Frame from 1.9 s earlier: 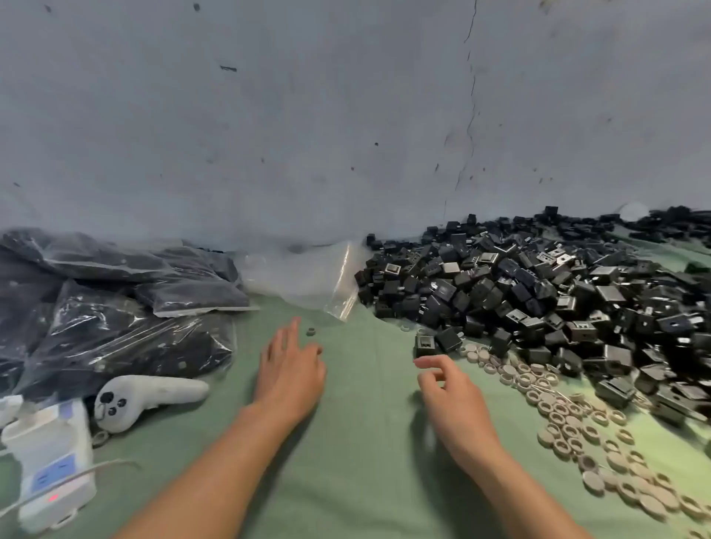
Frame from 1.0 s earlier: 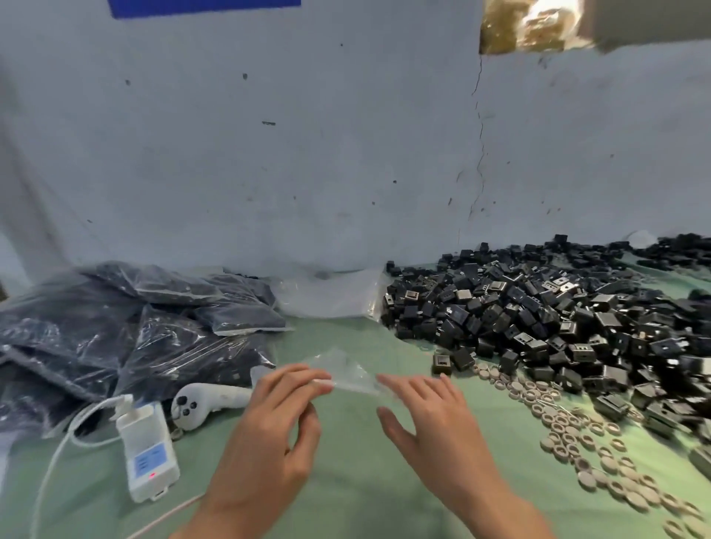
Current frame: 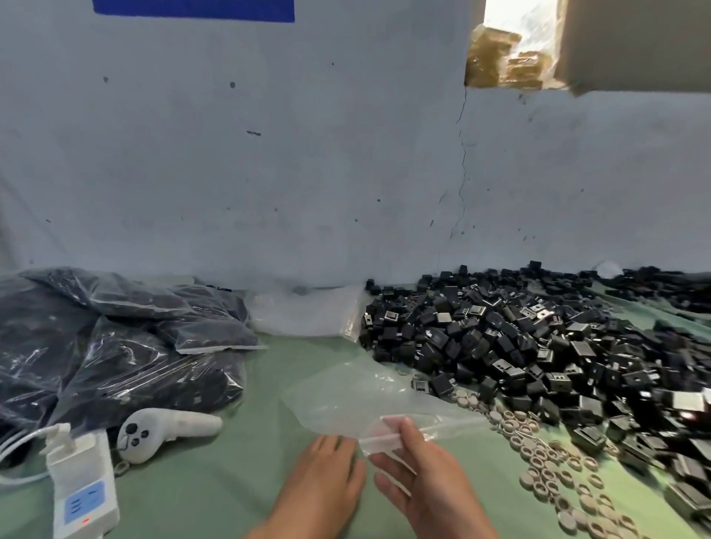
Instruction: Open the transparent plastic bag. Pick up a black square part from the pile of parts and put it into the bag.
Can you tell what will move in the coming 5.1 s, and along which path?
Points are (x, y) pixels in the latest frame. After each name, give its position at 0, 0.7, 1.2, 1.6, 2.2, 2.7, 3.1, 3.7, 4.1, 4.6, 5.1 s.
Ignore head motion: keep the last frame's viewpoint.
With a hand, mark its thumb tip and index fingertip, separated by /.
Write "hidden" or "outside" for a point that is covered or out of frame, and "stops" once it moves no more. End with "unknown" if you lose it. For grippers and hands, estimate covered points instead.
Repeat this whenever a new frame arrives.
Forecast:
transparent plastic zip bag: (372, 406) (337, 414) (335, 414) (332, 417) (392, 453) (417, 490) (451, 492) (465, 485) (468, 483) (461, 486) (461, 491)
left hand: (363, 451)/(366, 428) (359, 476)/(356, 452) (342, 459)/(340, 466) (335, 463)/(327, 474) (318, 436)/(326, 426) (321, 454)/(313, 417) (332, 447)/(328, 402) (457, 397)/(442, 346) (447, 371)/(437, 349) (444, 376)/(446, 356) (446, 373)/(447, 354)
right hand: (396, 417)/(371, 429) (357, 434)/(332, 481) (363, 442)/(356, 473) (380, 438)/(418, 382) (334, 474)/(330, 479) (318, 468)/(332, 482) (378, 458)/(381, 476) (382, 459)/(371, 468) (386, 463)/(370, 465) (389, 465)/(375, 473) (396, 471)/(380, 480)

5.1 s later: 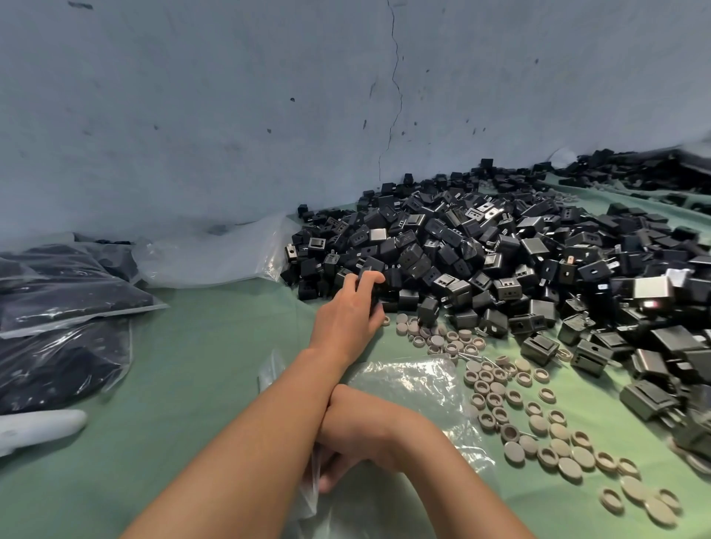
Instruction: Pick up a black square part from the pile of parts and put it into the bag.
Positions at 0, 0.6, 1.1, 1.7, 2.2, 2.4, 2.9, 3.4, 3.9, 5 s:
transparent plastic zip bag: (389, 445) (390, 439) (388, 438) (387, 439) (380, 455) (359, 472) (336, 496) (318, 483) (326, 453) (318, 460)
handful of black square parts: hidden hidden hidden hidden (289, 299) (190, 370) (120, 499) outside (255, 441) (230, 485)
left hand: (379, 300)/(378, 277) (351, 271)/(338, 257) (373, 298)/(372, 275) (370, 295)/(377, 279) (298, 259)/(305, 270) (197, 317)/(228, 324) (123, 422)/(174, 425) (207, 448)/(219, 451) (219, 446)/(246, 420) outside
right hand: (310, 435)/(288, 452) (319, 435)/(285, 445) (300, 426)/(280, 437) (307, 427)/(289, 437) (297, 411)/(296, 427) (259, 435)/(262, 436) (190, 523)/(211, 449) (183, 469)/(184, 421) outside/(113, 452) (343, 409)/(330, 396)

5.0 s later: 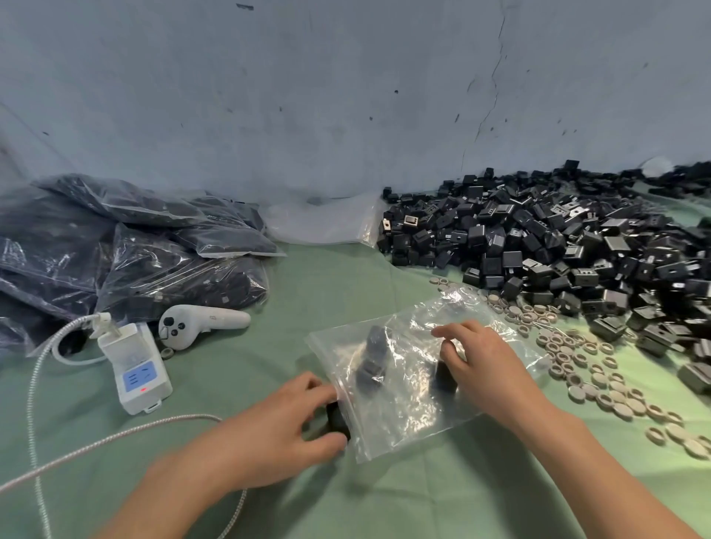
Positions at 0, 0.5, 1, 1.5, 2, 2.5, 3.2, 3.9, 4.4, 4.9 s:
transparent plastic zip bag: (420, 372) (421, 370) (416, 374) (418, 373) (410, 383) (425, 391) (429, 378) (418, 379) (427, 380) (408, 391)
handful of black square parts: (380, 361) (379, 361) (386, 382) (386, 382) (386, 382) (386, 382) (386, 382) (386, 382) (394, 392) (389, 398)
black square part: (456, 300) (456, 300) (456, 300) (456, 300) (456, 300) (460, 292) (307, 371) hidden hidden hidden
left hand: (350, 441)/(357, 409) (366, 401)/(380, 372) (358, 401)/(345, 406) (368, 385)/(370, 358) (298, 296)/(326, 299) (469, 296)/(466, 290) (310, 368)/(317, 361) (360, 357)/(358, 351) (382, 358)/(387, 333) (377, 358)/(374, 351)
right hand: (444, 339)/(431, 331) (436, 343)/(423, 337) (436, 343)/(426, 340) (448, 328)/(435, 324) (447, 312)/(436, 314) (464, 318)/(467, 326) (356, 344)/(343, 314) (418, 301)/(402, 291) (390, 332)/(379, 325) (402, 342)/(370, 322)

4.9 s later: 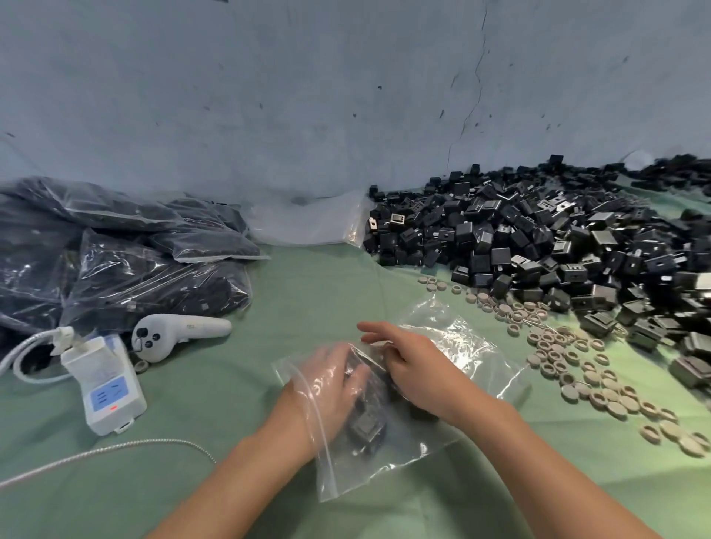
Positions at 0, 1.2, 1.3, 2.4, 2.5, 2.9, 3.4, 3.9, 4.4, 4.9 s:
transparent plastic zip bag: (398, 398) (386, 404) (386, 404) (408, 387) (401, 391) (388, 385) (391, 385) (389, 384) (390, 379) (397, 381)
handful of black square parts: (378, 406) (378, 403) (380, 404) (420, 395) (423, 394) (430, 381) (434, 355) (440, 339) (450, 338) (457, 343)
left hand: (365, 364)/(361, 356) (357, 382)/(356, 390) (364, 383)/(368, 384) unknown
right hand: (390, 346)/(357, 326) (403, 324)/(383, 314) (407, 325)/(388, 316) (404, 325)/(374, 311) (434, 303)/(411, 287) (463, 319)/(458, 295) (457, 323)/(450, 307) (460, 322)/(452, 304) (476, 324)/(464, 330) (476, 328)/(461, 319)

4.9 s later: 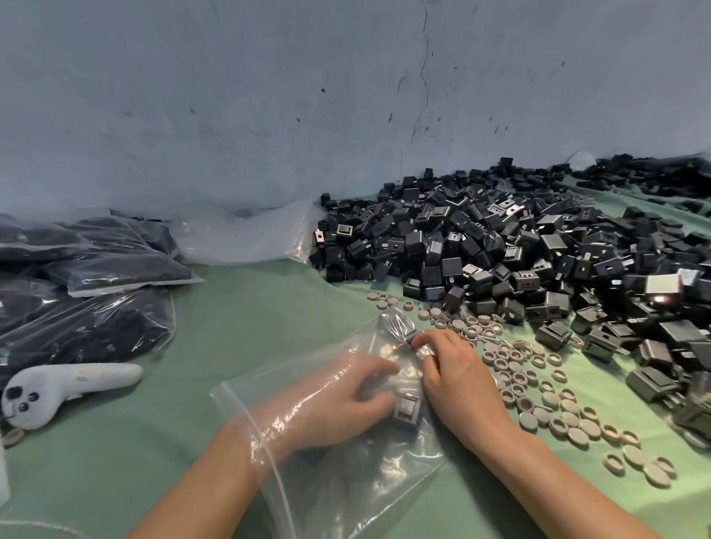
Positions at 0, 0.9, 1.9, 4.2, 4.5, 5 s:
transparent plastic zip bag: (339, 422) (337, 421) (340, 420) (297, 532) (308, 529) (315, 513)
handful of black square parts: (404, 372) (400, 341) (405, 348) (395, 433) (400, 431) (409, 424)
left hand: (399, 389)/(406, 362) (411, 384)/(423, 363) (406, 381)/(419, 359) (433, 515)/(427, 506) (406, 507)/(406, 491) (423, 499)/(440, 455)
right hand: (427, 350)/(412, 341) (436, 351)/(410, 331) (441, 354)/(422, 343) (394, 355)/(374, 337) (453, 376)/(437, 373) (455, 393)/(438, 379)

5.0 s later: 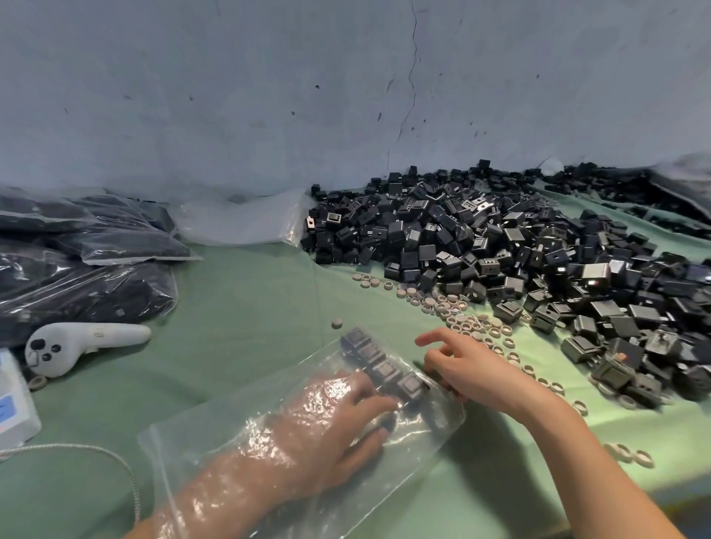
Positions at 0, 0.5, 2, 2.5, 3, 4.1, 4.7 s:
transparent plastic zip bag: (306, 439) (303, 440) (296, 447) (298, 445) (295, 450) (289, 448) (288, 445)
left hand: (392, 423)/(406, 393) (383, 411)/(384, 406) (382, 441)/(408, 426) (321, 426)/(377, 401) (415, 445)/(434, 410) (400, 432)/(413, 388) (389, 414)/(399, 383)
right hand: (422, 351)/(409, 341) (414, 390)/(399, 351) (417, 370)/(405, 358) (428, 362)/(410, 362) (426, 360)/(410, 364) (436, 402)/(419, 374) (429, 391)/(425, 375)

